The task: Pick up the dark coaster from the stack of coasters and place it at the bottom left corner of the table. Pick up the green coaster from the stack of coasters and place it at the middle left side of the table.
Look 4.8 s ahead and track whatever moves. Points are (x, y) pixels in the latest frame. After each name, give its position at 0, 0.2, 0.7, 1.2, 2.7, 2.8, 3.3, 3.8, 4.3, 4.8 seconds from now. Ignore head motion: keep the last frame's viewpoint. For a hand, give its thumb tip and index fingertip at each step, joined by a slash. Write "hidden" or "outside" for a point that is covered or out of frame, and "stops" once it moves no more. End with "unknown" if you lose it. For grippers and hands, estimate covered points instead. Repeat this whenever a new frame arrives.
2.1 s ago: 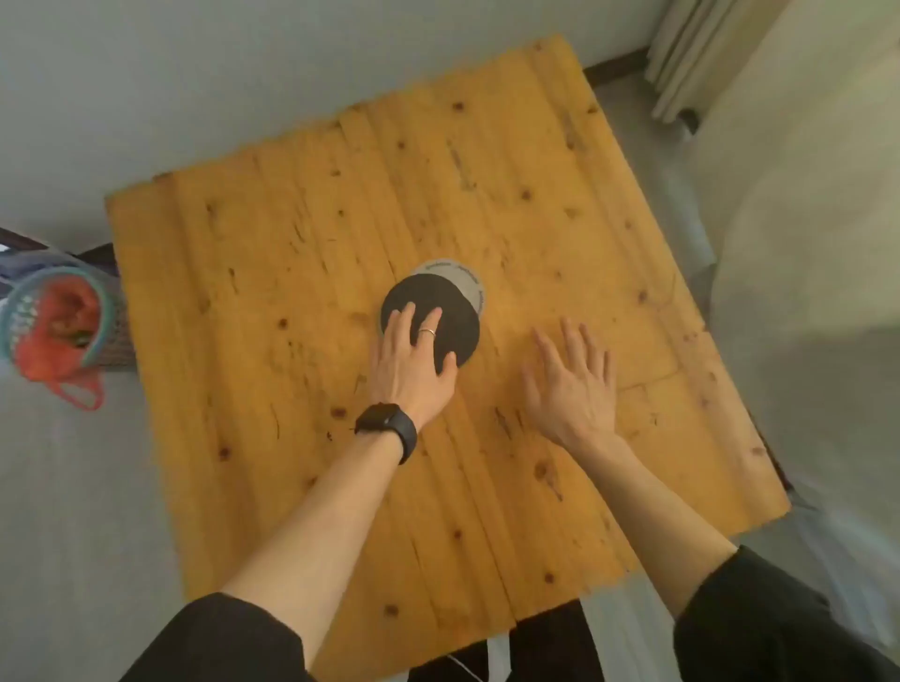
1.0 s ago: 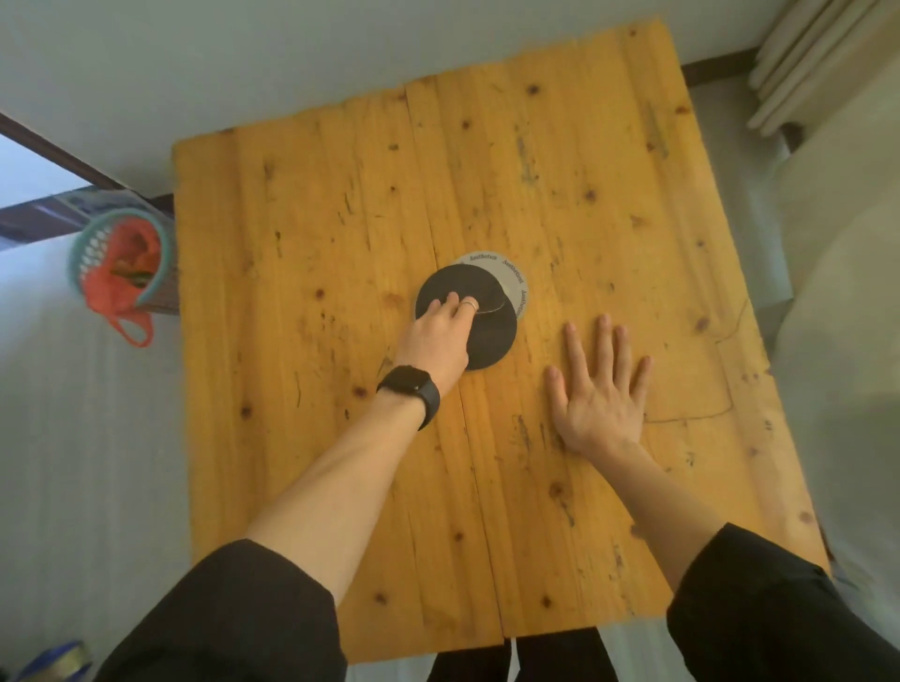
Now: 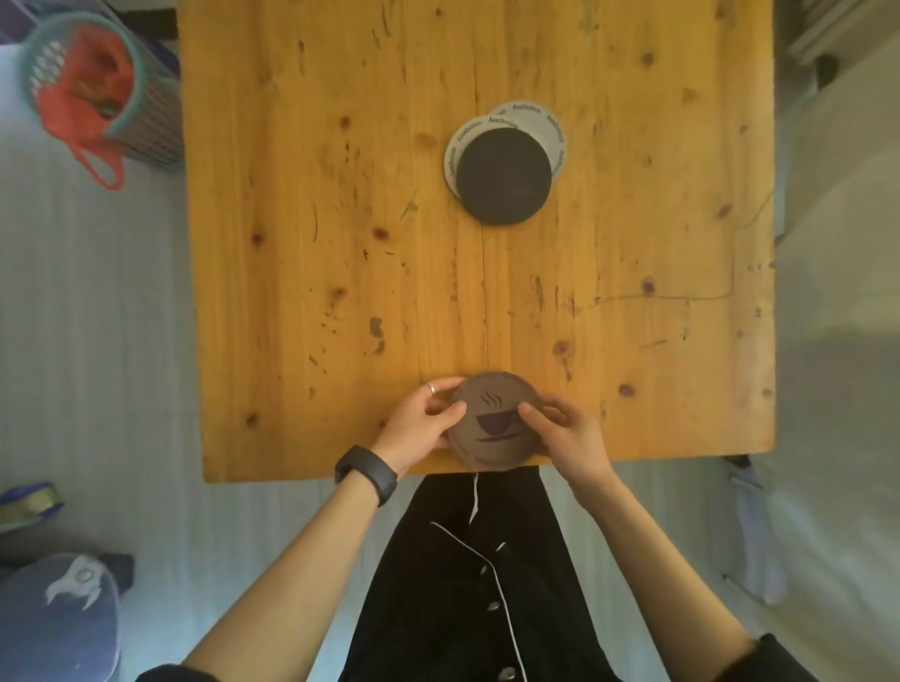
green coaster with dotted teapot print: (503, 176) (503, 176) (503, 176) (503, 176) (505, 178) (508, 180) (545, 323) (660, 503) (879, 488) outside
left hand: (466, 405)/(464, 386) (452, 413)/(446, 392) (459, 400)/(453, 387) (457, 400)/(452, 385) (464, 272)/(434, 220) (463, 272)/(435, 220) (510, 299)/(507, 292) (660, 451)/(669, 427) (850, 466)/(854, 430) outside
right hand: (523, 404)/(521, 403) (516, 405)/(524, 404) (526, 403)/(536, 399) (524, 405)/(538, 400) (517, 200)/(540, 205) (522, 199)/(543, 200) (588, 361)/(572, 350) (736, 500)/(720, 488) outside outside

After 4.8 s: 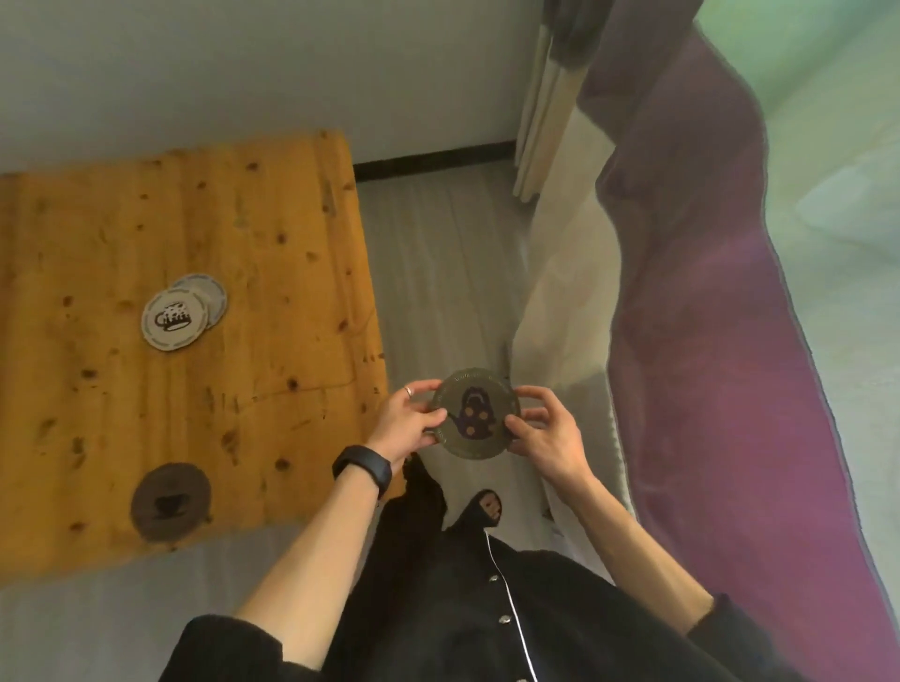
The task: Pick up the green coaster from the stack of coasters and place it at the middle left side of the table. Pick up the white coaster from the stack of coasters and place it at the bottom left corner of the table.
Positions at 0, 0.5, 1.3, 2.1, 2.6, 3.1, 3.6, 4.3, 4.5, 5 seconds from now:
green coaster with dotted teapot print: (474, 413) (411, 322) (338, 282) stops
white coaster with mug print: (173, 319) (173, 319) (173, 319) (173, 319) (173, 319) (173, 319) (177, 319) (189, 266) (277, 214) (368, 107)
left hand: (444, 415)/(445, 388) (389, 344)/(374, 318) (336, 305)/(327, 313) (327, 305)/(325, 313) (327, 304)/(328, 314) (313, 309)/(307, 307) (173, 325)/(175, 357) (170, 285)/(160, 282) (236, 219)/(236, 222) (349, 113)/(343, 128)
right hand: (509, 417)/(512, 394) (436, 305)/(426, 288) (332, 257)/(329, 252) (323, 258)/(324, 255) (324, 261)/(323, 255) (299, 260)/(290, 263) (250, 275)/(220, 258) (222, 237)/(239, 243) (251, 161)/(266, 179) (373, 77)/(372, 76)

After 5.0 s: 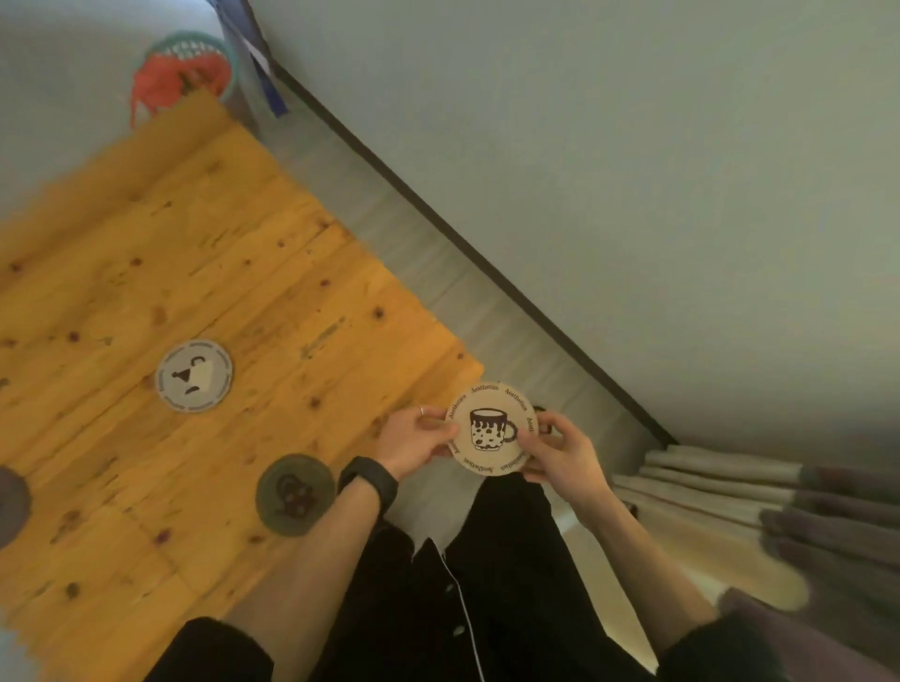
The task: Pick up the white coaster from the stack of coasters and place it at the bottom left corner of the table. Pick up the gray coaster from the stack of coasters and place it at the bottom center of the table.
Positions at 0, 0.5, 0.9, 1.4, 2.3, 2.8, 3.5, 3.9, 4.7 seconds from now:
white coaster with mug print: (491, 429) (571, 296) (463, 226) (330, 231) (306, 236) (299, 242) stops
gray coaster with teapot print: (194, 375) (194, 375) (194, 375) (194, 375) (194, 375) (194, 375) (194, 375) (194, 372) (213, 325)
left hand: (458, 427)/(449, 416) (544, 300)/(531, 300) (442, 249)/(433, 260) (329, 263)/(332, 277) (321, 260)/(325, 265) (314, 265)/(316, 265) (309, 261)/(307, 273) (213, 338)/(213, 379) (241, 312)/(235, 328)
right hand: (515, 432)/(521, 424) (595, 292)/(595, 279) (483, 206)/(476, 193) (324, 204)/(315, 202) (284, 215)/(280, 221) (278, 225)/(273, 228) (281, 228)/(275, 231) (225, 288)/(177, 299) (181, 279)/(188, 290)

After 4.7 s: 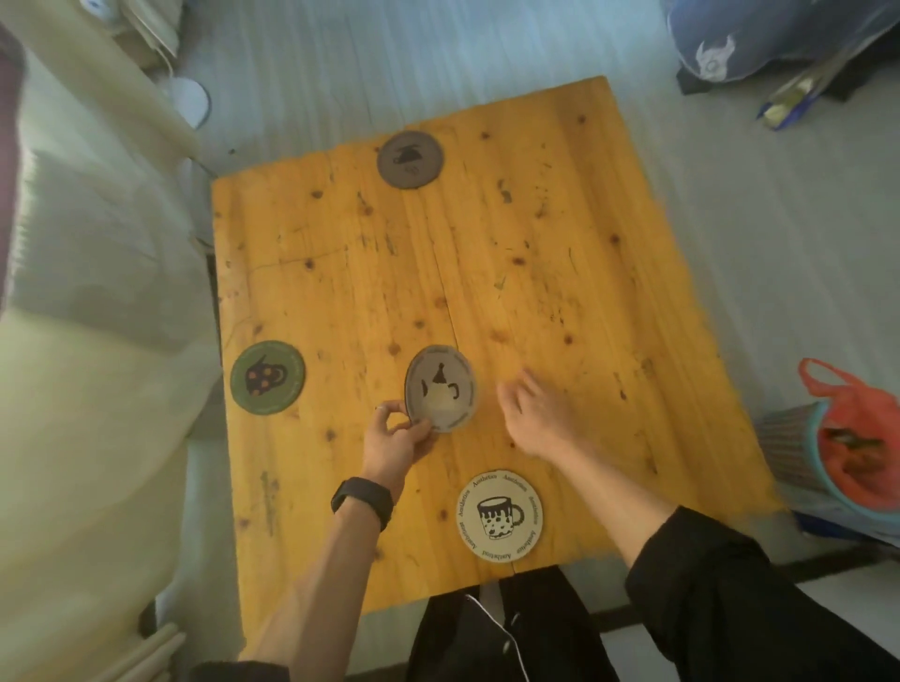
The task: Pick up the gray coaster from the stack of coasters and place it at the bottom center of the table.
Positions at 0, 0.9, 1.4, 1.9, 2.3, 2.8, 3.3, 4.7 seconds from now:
gray coaster with teapot print: (440, 388) (702, 555) outside outside (844, 264) (722, 229) (654, 249) (627, 289)
left hand: (428, 426)/(411, 414) (673, 535)/(657, 525) outside/(886, 494) outside/(876, 368) (835, 269)/(813, 281) (732, 246)/(724, 261) (673, 272)/(677, 276) (638, 316)/(641, 320)
right hand: (497, 385)/(505, 375) (764, 602)/(764, 585) outside outside outside/(895, 227) (750, 179)/(732, 180) (660, 208)/(646, 210) (626, 253)/(622, 249)

